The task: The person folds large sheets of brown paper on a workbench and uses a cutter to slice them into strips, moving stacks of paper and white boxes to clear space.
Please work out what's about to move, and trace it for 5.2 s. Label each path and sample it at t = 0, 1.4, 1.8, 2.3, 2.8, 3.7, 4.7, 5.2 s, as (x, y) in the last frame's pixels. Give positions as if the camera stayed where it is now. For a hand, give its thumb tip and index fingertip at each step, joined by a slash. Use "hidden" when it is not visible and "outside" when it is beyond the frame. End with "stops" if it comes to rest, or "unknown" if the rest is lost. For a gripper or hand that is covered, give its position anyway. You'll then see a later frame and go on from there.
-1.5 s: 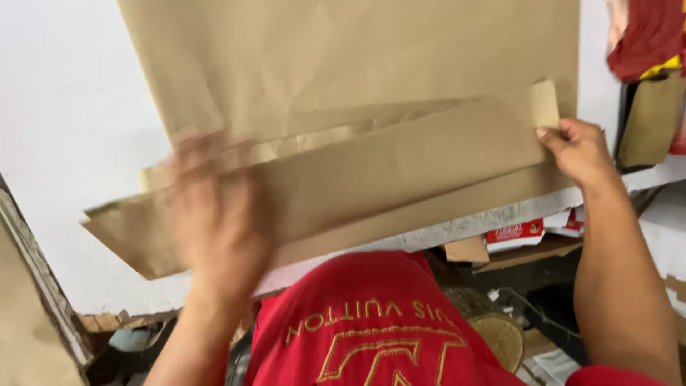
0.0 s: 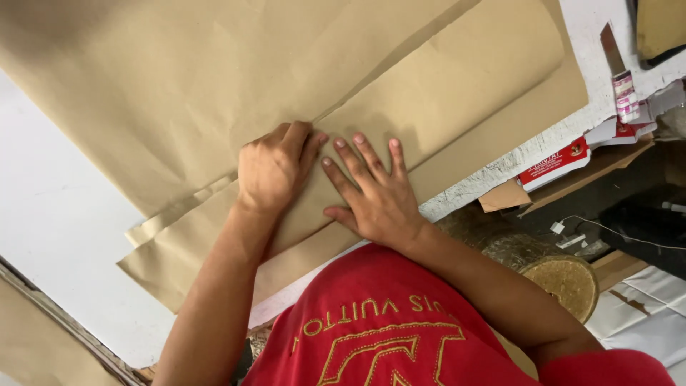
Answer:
folded brown paper strip: (348, 150) (322, 162) (330, 166) (326, 141) (293, 164) (387, 134) (418, 134) (393, 162)
cutter knife with red-white handle: (620, 75) hidden hidden hidden (614, 70) (644, 62) (627, 69) (526, 116)
left hand: (323, 134)/(307, 131) (318, 135)/(299, 101) (321, 134)/(300, 99) (310, 139)/(287, 100) (332, 118)/(303, 81) (479, 118)/(478, 100) (469, 128)/(478, 114) (487, 201)/(498, 197)
right hand: (326, 205)/(331, 155) (304, 271)/(289, 219) (182, 298)/(153, 259) (463, 166)/(473, 121) (539, 83)/(574, 57) (544, 102)/(536, 94) (535, 126)/(534, 113) (485, 165)/(478, 151)

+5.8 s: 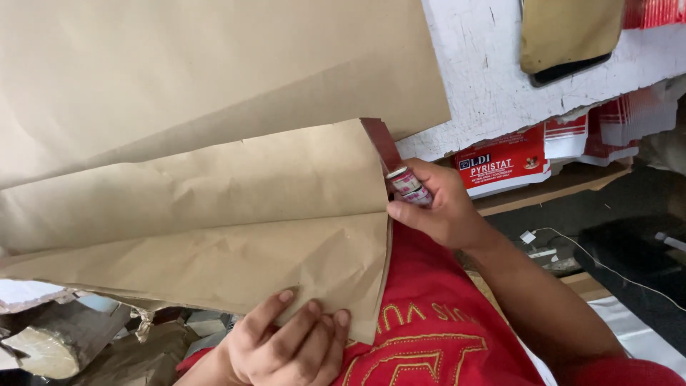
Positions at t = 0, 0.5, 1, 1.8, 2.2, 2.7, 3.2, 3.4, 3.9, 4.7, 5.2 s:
folded brown paper strip: (198, 225) (200, 217) (202, 204) (236, 189) (249, 195) (225, 205) (200, 180) (204, 183) (190, 202) (168, 204) (155, 182)
cutter knife with red-white handle: (396, 170) (400, 173) (421, 180) (440, 217) (430, 243) (442, 196) (440, 197) (448, 191) (458, 206) (392, 221) (343, 205)
left hand: (326, 309)/(341, 323) (326, 305)/(337, 318) (321, 253)/(319, 258) (317, 260)/(319, 272) (358, 238)/(338, 199) (379, 168)/(390, 131) (395, 172)/(436, 140) (405, 154)/(442, 114) (423, 177)/(445, 101) (433, 174)/(462, 93) (438, 175)/(468, 94)
right hand: (390, 208)/(383, 184) (392, 207)/(385, 182) (430, 190)/(411, 177) (445, 226)/(435, 218) (444, 254)/(435, 237) (444, 204)/(448, 199) (438, 204)/(444, 204) (452, 198)/(454, 193) (463, 212)/(461, 209) (396, 221)/(404, 233) (347, 217)/(356, 227)

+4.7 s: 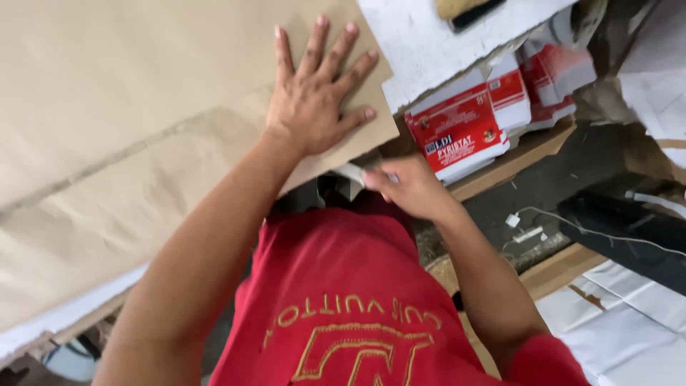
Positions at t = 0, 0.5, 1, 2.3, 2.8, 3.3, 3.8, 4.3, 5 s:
folded brown paper strip: (171, 193) (151, 195) (166, 194) (200, 162) (200, 160) (119, 190) (148, 174) (173, 162) (209, 117)
cutter knife with red-white handle: (362, 176) (319, 177) (315, 181) (261, 196) (241, 225) (223, 197) (218, 220) (199, 222) (170, 226)
left hand: (377, 114)/(376, 51) (380, 111)/(380, 49) (290, 166)/(315, 117) (254, 178)/(273, 135) (256, 172)/(275, 130) (169, 204)/(181, 156) (153, 218)/(158, 177) (174, 199)/(185, 157) (175, 175)/(186, 128)
right hand: (364, 172)/(375, 185) (325, 184)/(336, 195) (318, 186)/(325, 191) (267, 198)/(281, 208) (238, 229)/(252, 232) (217, 200)/(225, 198) (217, 222)/(233, 219) (200, 221)/(212, 219) (167, 225)/(191, 226)

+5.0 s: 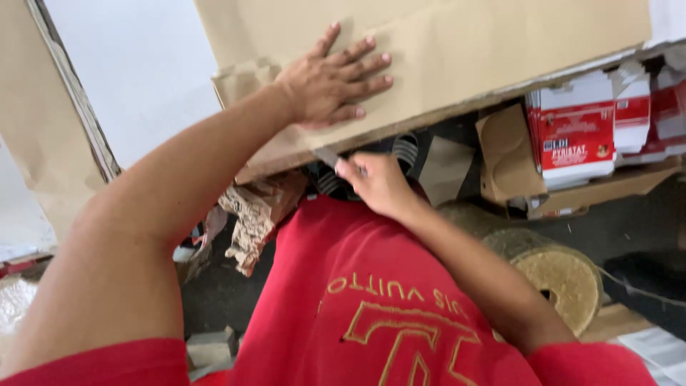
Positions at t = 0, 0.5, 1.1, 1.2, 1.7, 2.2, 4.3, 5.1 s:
folded brown paper strip: (429, 73) (431, 70) (437, 62) (436, 50) (444, 85) (451, 67) outside outside
cutter knife with red-white handle: (336, 162) (311, 159) (284, 170) (283, 181) (339, 202) (491, 173) (533, 21) (581, 88)
left hand: (369, 116)/(394, 80) (365, 116)/(390, 82) (370, 113)/(393, 78) (371, 115)/(394, 78) (386, 131)/(393, 49) (386, 90)/(373, 78) outside (527, 93)/(530, 74)
right hand: (340, 159)/(347, 170) (306, 165)/(319, 175) (280, 173)/(296, 182) (282, 180)/(296, 187) (346, 202)/(355, 206) (490, 184)/(481, 180) (517, 58)/(536, 25) (593, 85)/(581, 87)

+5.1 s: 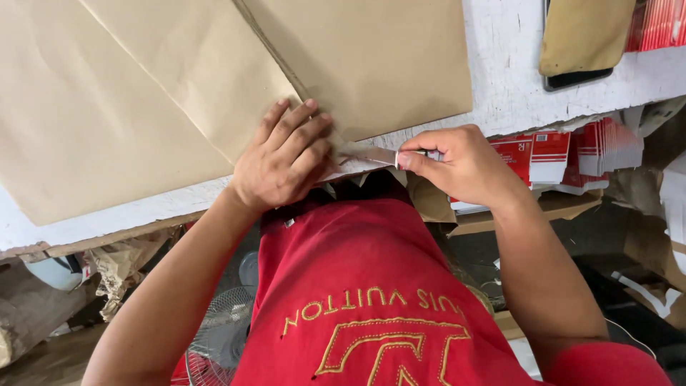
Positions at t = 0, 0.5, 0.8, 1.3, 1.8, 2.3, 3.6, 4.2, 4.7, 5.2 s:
folded brown paper strip: (204, 48) (215, 63) (219, 67) (220, 72) (219, 76) (226, 87) (229, 86) (226, 85) (232, 89) (236, 90)
cutter knife with red-white handle: (394, 159) (394, 157) (393, 150) (366, 146) (355, 149) (356, 180) (409, 151) (403, 151) (384, 147) (370, 155)
left hand: (327, 160)/(324, 142) (332, 154)/(328, 137) (335, 156)/(328, 137) (327, 154)/(337, 127) (330, 154)/(342, 121) (326, 157)/(339, 122) (315, 171)/(335, 132) (327, 176)/(347, 139) (326, 175)/(344, 138) (317, 168)/(334, 113)
right hand: (402, 159)/(400, 154) (398, 158)/(400, 151) (399, 149)/(400, 142) (372, 149)/(377, 137) (372, 157)/(360, 138) (362, 188)/(355, 168) (423, 164)/(417, 144) (418, 163)/(410, 145) (399, 157)/(386, 139) (388, 167)/(377, 150)

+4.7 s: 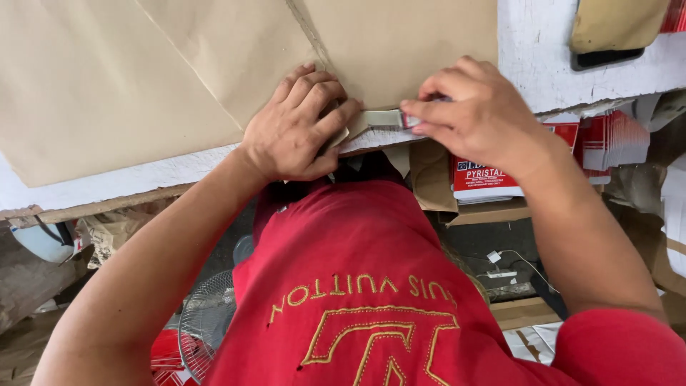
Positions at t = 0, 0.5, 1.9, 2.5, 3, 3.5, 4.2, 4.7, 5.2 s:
folded brown paper strip: (236, 43) (240, 43) (234, 35) (249, 40) (249, 37) (248, 33) (248, 37) (254, 40) (254, 39)
cutter knife with red-white handle: (401, 119) (384, 128) (436, 127) (442, 119) (442, 119) (439, 119) (408, 123) (389, 146) (325, 198)
left hand: (335, 149)/(358, 106) (326, 139)/(350, 76) (343, 141)/(365, 109) (350, 145)/(352, 114) (352, 144)/(351, 115) (350, 143)/(350, 115) (332, 137)/(359, 103) (331, 140)/(365, 110) (334, 136)/(361, 106)
right hand: (416, 131)/(404, 110) (402, 143)/(392, 122) (449, 147)/(446, 119) (453, 134)/(451, 111) (455, 129)/(451, 110) (455, 131)/(449, 111) (424, 138)/(417, 116) (396, 163)/(388, 144) (345, 196)/(340, 187)

